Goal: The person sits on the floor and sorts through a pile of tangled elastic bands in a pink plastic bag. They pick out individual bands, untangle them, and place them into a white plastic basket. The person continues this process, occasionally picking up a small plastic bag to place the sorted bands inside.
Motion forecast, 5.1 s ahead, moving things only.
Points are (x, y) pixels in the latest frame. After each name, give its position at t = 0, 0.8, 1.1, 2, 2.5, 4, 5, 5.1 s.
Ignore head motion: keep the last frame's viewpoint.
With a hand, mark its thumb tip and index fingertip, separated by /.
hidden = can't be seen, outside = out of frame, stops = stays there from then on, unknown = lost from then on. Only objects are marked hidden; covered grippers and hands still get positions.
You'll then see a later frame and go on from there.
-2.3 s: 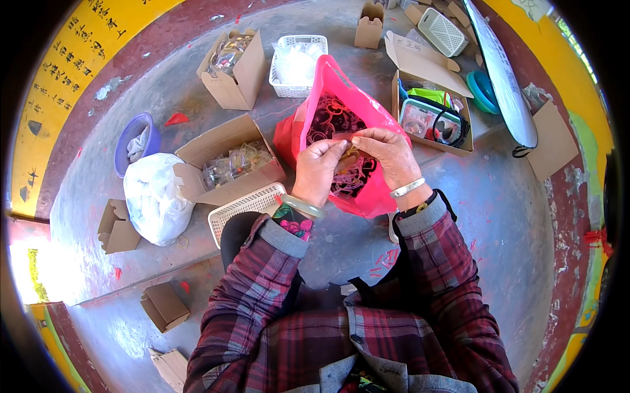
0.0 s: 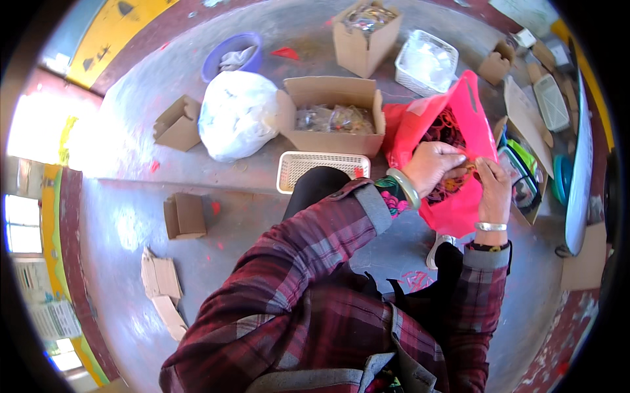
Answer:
small clear bag of yellow and pink bands: (461, 177) (452, 169) (458, 175) (448, 176) stops
left hand: (461, 157)/(464, 158) (448, 151)/(455, 153) (453, 156)/(460, 157) (451, 158)/(459, 159) (447, 165)/(454, 165) stops
right hand: (475, 162)/(468, 158) (469, 155)/(466, 151) (477, 155)/(471, 157) (462, 167)/(463, 157) stops

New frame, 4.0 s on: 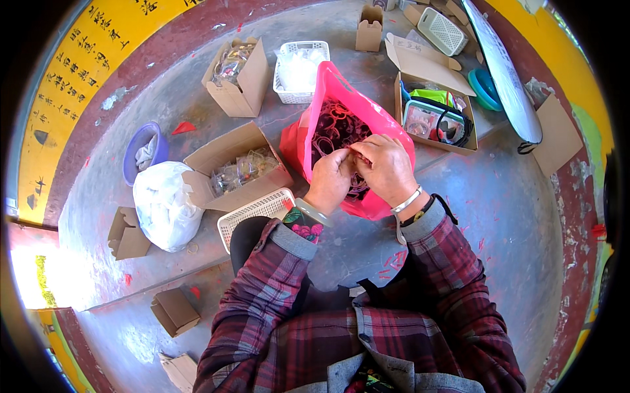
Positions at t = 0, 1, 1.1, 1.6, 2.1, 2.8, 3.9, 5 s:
right hand: (363, 156)/(357, 149) (361, 159)/(360, 155) (361, 159)/(359, 155) (360, 153)/(363, 154) (364, 156)/(359, 149) (367, 155)/(362, 149) (361, 158)/(366, 160) (368, 155)/(370, 158)

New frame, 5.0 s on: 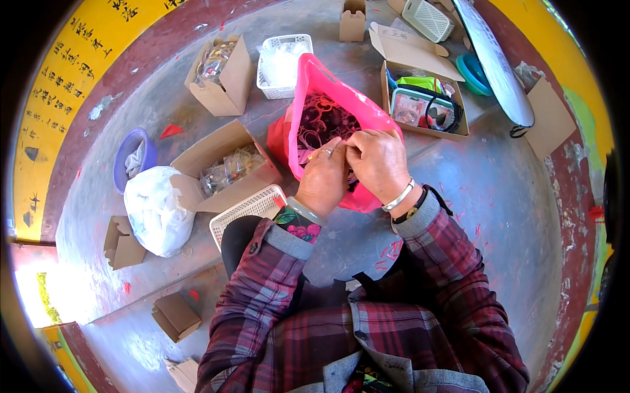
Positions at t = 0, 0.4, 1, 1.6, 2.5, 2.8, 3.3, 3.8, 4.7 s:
small clear bag of yellow and pink bands: (348, 169) (347, 157) (341, 158) (348, 166) (338, 168) (349, 166) (352, 164) (348, 161) (349, 170)
thin red peel-off strip: hidden (353, 140) (459, 198) (452, 256) hidden hidden hidden hidden hidden
left hand: (343, 161)/(344, 143) (343, 148)/(350, 145) (328, 143)/(341, 140) (337, 149)/(349, 148) (326, 152)/(338, 152) (337, 150)/(350, 151) (337, 146)/(352, 147) (335, 146)/(344, 142) (341, 150)/(348, 150)
right hand: (354, 146)/(357, 150) (364, 140)/(363, 139) (465, 196)/(465, 194) (456, 260)/(455, 258) (450, 257)/(448, 247) (453, 266)/(449, 263) (410, 159)/(406, 151) (356, 147)/(354, 142) (360, 151)/(356, 145)

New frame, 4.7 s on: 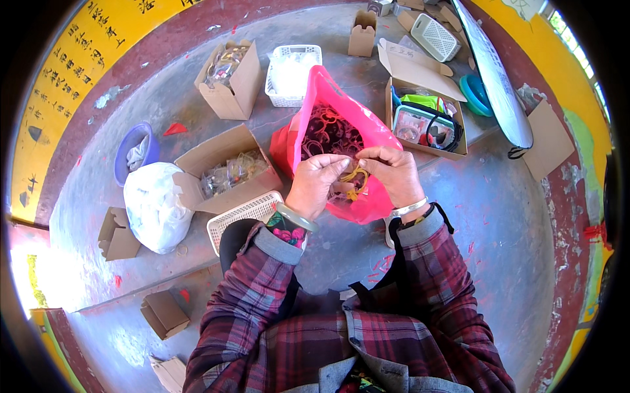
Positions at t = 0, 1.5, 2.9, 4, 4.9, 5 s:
small clear bag of yellow and pink bands: (350, 181) (346, 178) (352, 179) (361, 177) (220, 177) (220, 177)
left hand: (344, 161)/(350, 162) (336, 157)/(343, 159) (349, 166)/(352, 167) (350, 165)/(350, 168) (184, 183)/(186, 179) (187, 195)/(191, 191)
right hand: (362, 163)/(359, 157) (371, 162)/(361, 152) (362, 163)/(360, 162) (370, 159)/(365, 158) (363, 151)/(355, 158) (364, 151)/(357, 159)

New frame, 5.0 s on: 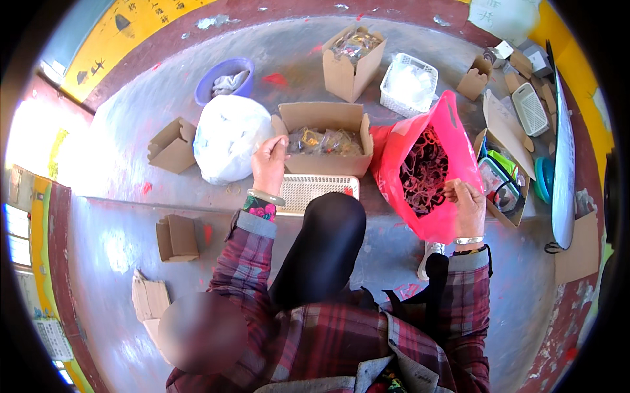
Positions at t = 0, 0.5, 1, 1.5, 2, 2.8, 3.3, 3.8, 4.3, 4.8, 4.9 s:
empty small clear bag with red strip: hidden (336, 202) (336, 202) (338, 198) (330, 196) (329, 201) (330, 199) (355, 157) (465, 183) (446, 183) (447, 183)
left hand: (282, 139)/(286, 138) (299, 207)/(296, 210) (333, 206)/(329, 196) (329, 206)/(325, 190) (324, 198)/(321, 189) (321, 194)/(317, 191) (321, 188)/(319, 188) (335, 166)/(336, 168) (438, 186)/(437, 185) (430, 183)/(430, 183) (431, 183)/(430, 183)
right hand: (460, 180)/(450, 184) (501, 192)/(492, 195) (479, 189)/(472, 195) (472, 190)/(463, 197) (466, 191)/(457, 199) (462, 191)/(453, 201) (460, 192)/(451, 202) (433, 201)/(426, 200) (457, 194)/(450, 193) (437, 194)/(433, 193) (437, 195)/(433, 194)

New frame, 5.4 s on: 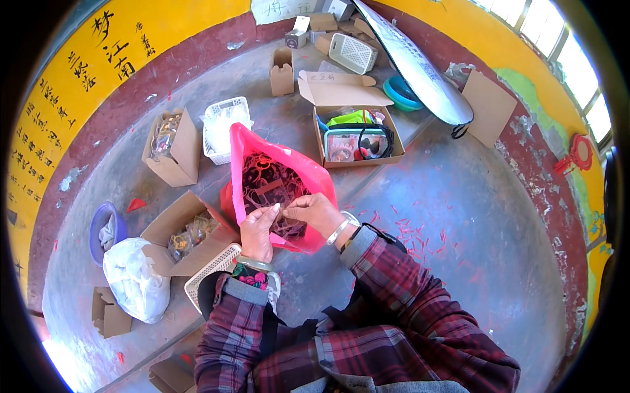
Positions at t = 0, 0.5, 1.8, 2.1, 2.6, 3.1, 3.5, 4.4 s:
empty small clear bag with red strip: (278, 199) (278, 199) (282, 201) (282, 201) (280, 200) (277, 204) (276, 202) (297, 197)
left hand: (275, 208)/(276, 207) (276, 208)/(280, 207) (279, 206)/(285, 205) (278, 207)/(282, 206) (278, 207)/(280, 207) (275, 205)/(277, 208) (274, 205)/(275, 206) (291, 210)/(280, 196)
right hand: (285, 212)/(285, 213) (288, 211)/(287, 211) (293, 209)/(291, 211) (289, 214)/(287, 215) (288, 215)/(287, 216) (287, 220)/(287, 219) (291, 204)/(292, 204) (298, 197)/(294, 200)

